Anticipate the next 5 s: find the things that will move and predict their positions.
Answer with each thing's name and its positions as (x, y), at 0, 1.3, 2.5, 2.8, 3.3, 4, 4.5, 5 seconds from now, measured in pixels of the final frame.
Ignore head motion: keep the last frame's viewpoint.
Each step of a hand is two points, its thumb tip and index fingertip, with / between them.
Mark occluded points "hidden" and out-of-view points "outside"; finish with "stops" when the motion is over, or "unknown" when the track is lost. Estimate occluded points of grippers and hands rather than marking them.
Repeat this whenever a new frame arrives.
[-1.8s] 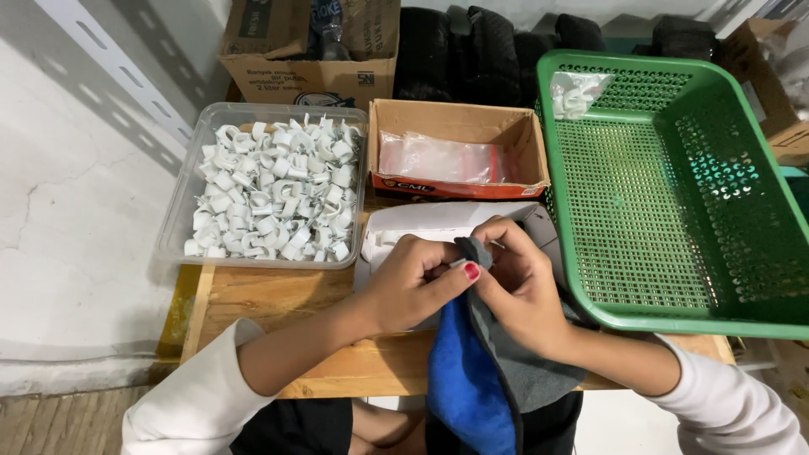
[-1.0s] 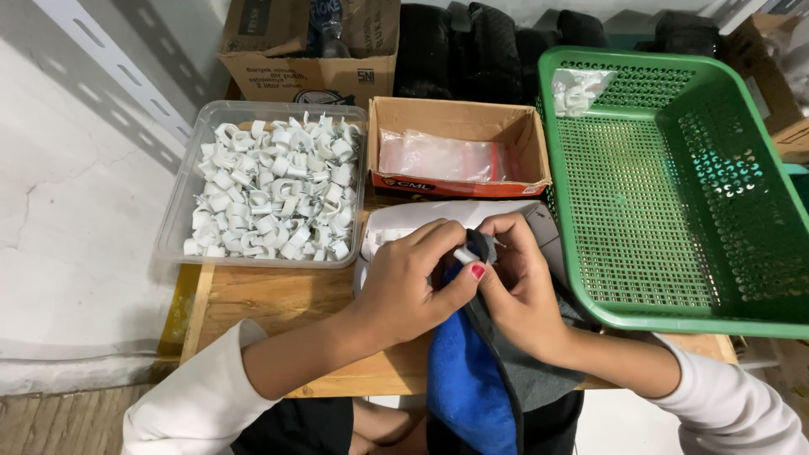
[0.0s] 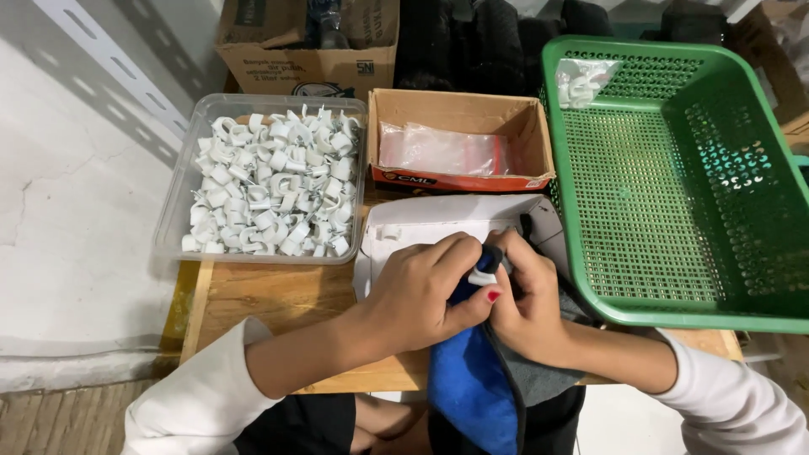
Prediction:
blue and gray cloth: (493, 361) (500, 358) (499, 323) (499, 345) (500, 347) (500, 359) stops
white plastic cable clip: (482, 276) (491, 273) (457, 229) (470, 247) (481, 262) (496, 282) (493, 278) (481, 284)
left hand: (496, 293)/(471, 273) (479, 272)/(468, 287) (450, 233)/(444, 214) (466, 239)/(459, 241) (463, 244)/(469, 242) (502, 297)/(467, 297) (481, 268)/(454, 294) (473, 264)/(456, 283)
right hand: (498, 259)/(487, 276) (493, 264)/(485, 280) (538, 216)/(524, 218) (490, 255)/(477, 216) (477, 256)/(474, 223) (503, 257)/(492, 271) (492, 255)/(476, 266) (482, 264)/(495, 267)

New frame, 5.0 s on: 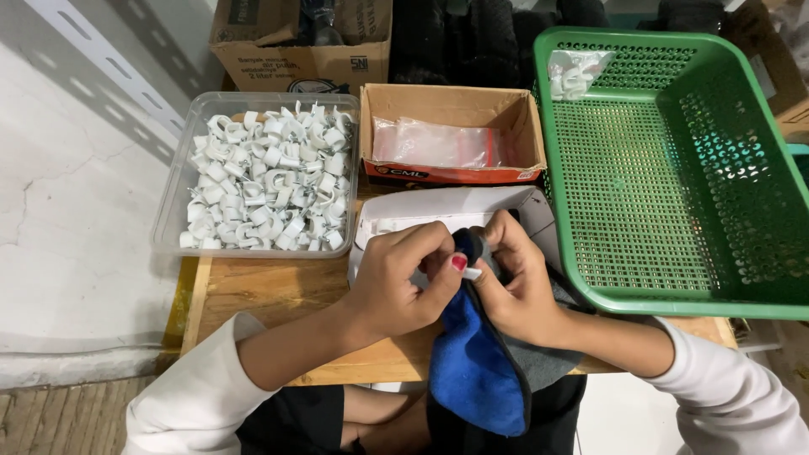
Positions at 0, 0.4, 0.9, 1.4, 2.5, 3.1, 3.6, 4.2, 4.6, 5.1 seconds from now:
blue and gray cloth: (490, 344) (491, 344) (491, 343) (491, 340) (488, 340) (493, 324) (492, 325) (491, 326) (490, 329) (490, 334)
white plastic cable clip: (469, 272) (472, 263) (485, 270) (478, 252) (461, 237) (477, 243) (473, 256) (463, 251) (457, 239) (457, 251)
left hand: (460, 252)/(445, 272) (459, 256)/(444, 273) (490, 285)/(461, 265) (473, 254)/(478, 234) (465, 240)/(469, 254) (470, 246)/(476, 236) (468, 253)/(487, 233) (458, 246)/(467, 235) (451, 243)/(457, 231) (445, 241)/(463, 243)
right hand: (472, 254)/(485, 256) (468, 248)/(464, 243) (479, 242)/(480, 257) (482, 240)/(496, 242) (484, 253)/(478, 248) (521, 205)/(502, 218) (508, 213)/(492, 221) (505, 217)/(489, 218) (507, 236)/(475, 229) (458, 255)/(467, 248)

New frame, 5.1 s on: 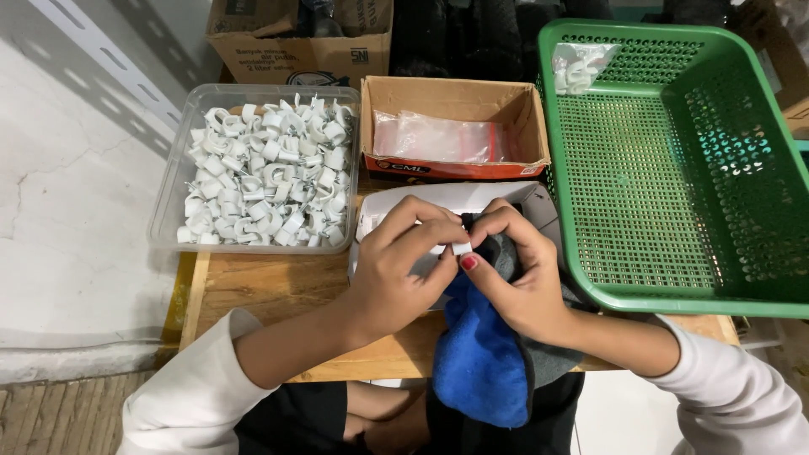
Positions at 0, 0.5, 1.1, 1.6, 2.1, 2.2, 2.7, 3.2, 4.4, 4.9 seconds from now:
white plastic cable clip: (460, 246) (461, 254) (456, 254) (451, 248) (459, 251) (458, 245) (457, 243) (457, 237) (480, 243) (482, 240)
left hand: (448, 237)/(466, 239) (446, 240)/(464, 245) (444, 241)/(461, 248) (449, 247)/(461, 243) (451, 244)/(459, 241) (450, 237)/(457, 234) (449, 232)/(457, 232) (449, 231)/(453, 218) (468, 249)/(487, 240) (476, 253)/(491, 231)
right hand: (461, 251)/(470, 243) (462, 251)/(467, 249) (462, 251)/(461, 249) (462, 245)/(462, 245) (504, 214)/(485, 192) (518, 212)/(499, 183) (505, 239)/(475, 222) (481, 245)/(462, 221) (491, 234)/(467, 248) (491, 237)/(466, 249)

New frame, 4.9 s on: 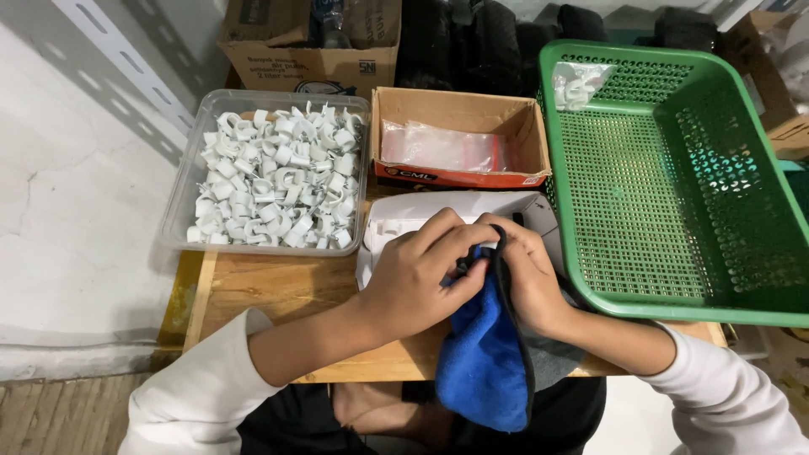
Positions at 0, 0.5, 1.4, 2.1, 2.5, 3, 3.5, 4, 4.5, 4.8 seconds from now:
white plastic cable clip: (487, 245) (483, 239) (479, 230) (480, 229) stops
left hand: (482, 258)/(497, 236) (481, 255)/(495, 227) (473, 241)/(491, 216) (476, 251)/(489, 218) (473, 247)/(487, 212) (471, 245)/(498, 215) (474, 251)/(495, 210) (473, 251)/(494, 210) (473, 249)/(493, 208) (471, 244)/(493, 207)
right hand: (495, 243)/(470, 254) (488, 238)/(464, 245) (484, 231)/(466, 222) (480, 236)/(463, 226) (480, 238)/(465, 224) (488, 243)/(468, 220) (489, 242)/(468, 223) (489, 240)/(469, 224) (493, 238)/(472, 220) (490, 235)/(473, 216)

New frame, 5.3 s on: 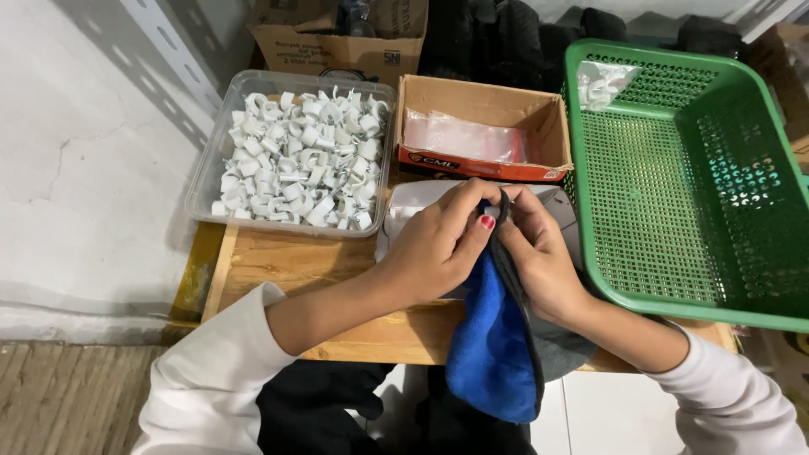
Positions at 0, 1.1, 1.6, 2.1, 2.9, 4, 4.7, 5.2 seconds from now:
left hand: (489, 213)/(501, 196) (480, 210)/(505, 193) (481, 216)/(503, 202) (481, 219)/(503, 201) (468, 221)/(506, 200) (470, 223)/(502, 200) (475, 229)/(503, 198) (474, 232)/(504, 202)

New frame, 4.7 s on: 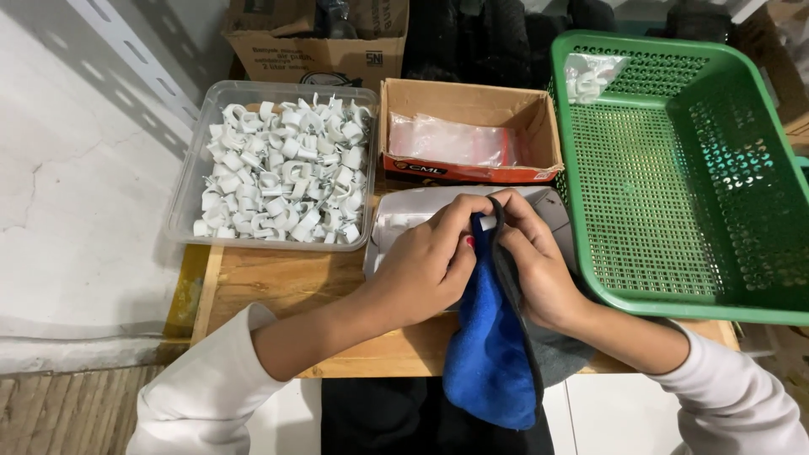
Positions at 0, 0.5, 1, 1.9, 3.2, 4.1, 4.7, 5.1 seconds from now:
blue and gray cloth: (502, 325) (501, 326) (499, 326) (500, 327) (500, 324) (502, 322) (523, 316) (505, 331)
white plastic cable clip: (488, 222) (487, 223) (489, 222) (504, 222) (507, 226) (493, 236) (464, 214) (458, 227)
left hand: (464, 239)/(492, 206) (464, 243)/(493, 210) (464, 240)/(492, 208) (474, 253)/(504, 206) (491, 241)/(499, 209) (504, 254)/(498, 236) (472, 228)/(476, 205) (466, 241)/(468, 213)
right hand: (495, 234)/(483, 220) (498, 237)/(482, 219) (498, 235)/(482, 220) (508, 215)/(492, 209) (507, 215)/(507, 228) (527, 202)/(519, 211) (612, 229)/(581, 229) (522, 240)/(507, 239)

